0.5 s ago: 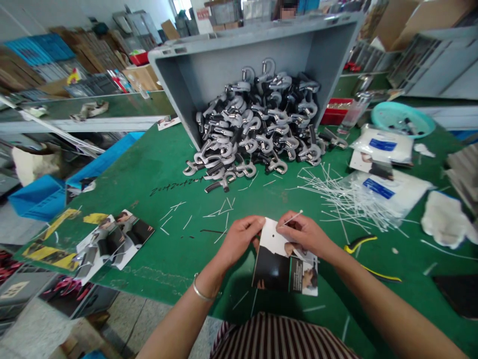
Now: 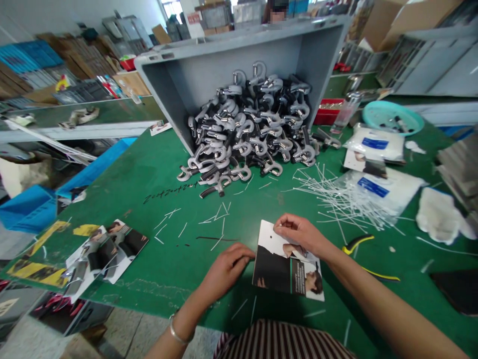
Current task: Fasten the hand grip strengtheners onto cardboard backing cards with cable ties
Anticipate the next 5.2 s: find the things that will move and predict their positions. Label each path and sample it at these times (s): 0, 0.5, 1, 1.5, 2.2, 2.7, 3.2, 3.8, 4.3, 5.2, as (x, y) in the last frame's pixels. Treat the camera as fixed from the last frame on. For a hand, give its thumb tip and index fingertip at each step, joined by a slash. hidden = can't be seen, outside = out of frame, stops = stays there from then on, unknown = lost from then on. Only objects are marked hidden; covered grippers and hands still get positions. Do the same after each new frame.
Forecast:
printed cardboard backing card: (288, 262) (284, 270) (283, 278) (274, 284) (263, 229) (263, 232) stops
grey and black hand grip strengthener: hidden hidden hidden hidden hidden hidden (279, 280) (266, 219) (268, 232) (266, 230)
white cable tie: (279, 226) (265, 237) (263, 246) (256, 256) (253, 248) hidden hidden hidden hidden hidden
left hand: (250, 258)/(257, 260) (256, 249)/(261, 253) (259, 259)/(263, 263) (249, 249)/(250, 241) (246, 256)/(239, 242) (235, 250)/(236, 226) (276, 291)/(282, 275) (254, 221)/(258, 212) (265, 221)/(267, 220) (265, 226)/(268, 226)
right hand: (275, 229)/(277, 230) (267, 239)/(265, 240) (268, 247)/(265, 248) (259, 263)/(261, 256) (256, 184)/(250, 179) unknown

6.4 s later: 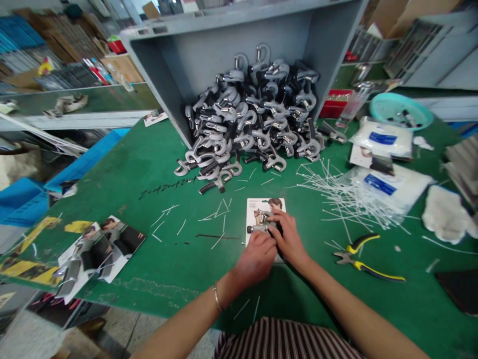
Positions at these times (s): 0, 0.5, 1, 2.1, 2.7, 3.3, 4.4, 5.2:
printed cardboard backing card: (267, 229) (267, 229) (267, 229) (267, 229) (267, 229) (267, 229) (273, 236) (286, 245)
grey and black hand grip strengthener: (266, 225) (266, 230) (267, 236) (273, 233) (273, 233) (275, 234) (278, 235) (290, 252)
yellow-handled cutting pliers: (356, 260) (356, 260) (356, 260) (356, 260) (356, 260) (356, 260) (356, 267) (326, 277)
white cable tie: hidden hidden hidden hidden hidden hidden (280, 269) (283, 291)
left hand: (275, 248)/(278, 252) (256, 256)/(253, 252) (250, 258)/(256, 258) (270, 259)/(272, 251) (264, 259)/(267, 262) (271, 268)/(270, 252) (270, 248)/(266, 232) (281, 265)/(278, 252)
right hand: (272, 226)/(269, 221) (268, 258)/(268, 259) (263, 263)/(262, 266) (275, 256)/(282, 259) (272, 259)/(276, 263) (275, 260)/(273, 262) (357, 280)/(342, 274) (339, 296)/(325, 288)

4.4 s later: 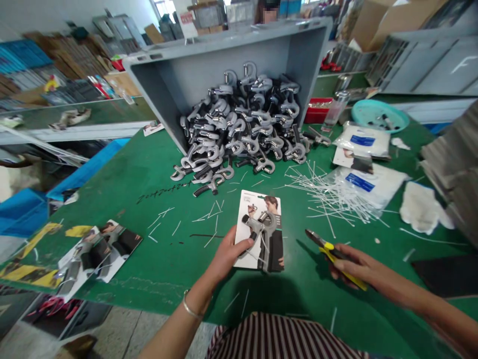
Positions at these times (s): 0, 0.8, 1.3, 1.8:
printed cardboard backing card: (259, 231) (270, 238) (267, 243) (258, 213)
grey and black hand grip strengthener: (261, 229) (272, 243) (270, 246) (258, 209)
yellow-handled cutting pliers: (332, 254) (302, 263) (293, 260) (279, 278)
white cable tie: (263, 259) (264, 278) (262, 273) hidden
left hand: (254, 240)/(252, 227) (262, 255)/(261, 244) (259, 250)/(258, 240) (255, 225)/(252, 219)
right hand: (331, 265)/(321, 262) (310, 277)/(302, 273) (295, 272)/(300, 277) (289, 290)/(268, 286)

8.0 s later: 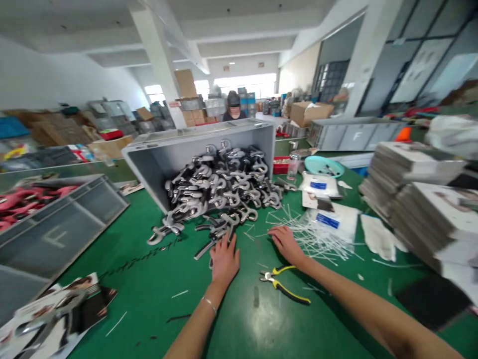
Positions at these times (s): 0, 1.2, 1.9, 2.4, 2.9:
stack of printed backing cards: (444, 215) outside outside outside outside
right hand: (273, 236)/(267, 236) outside outside unknown

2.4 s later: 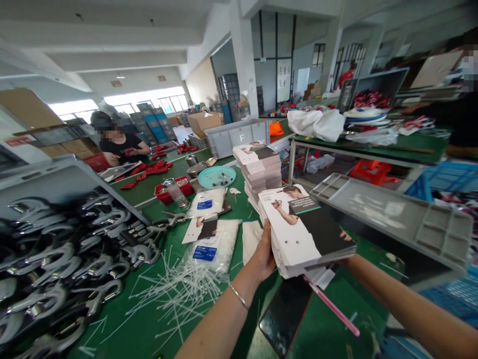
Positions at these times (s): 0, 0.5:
stack of printed backing cards: (307, 232) (331, 254)
left hand: (267, 222)/(290, 225) (288, 271)/(292, 258)

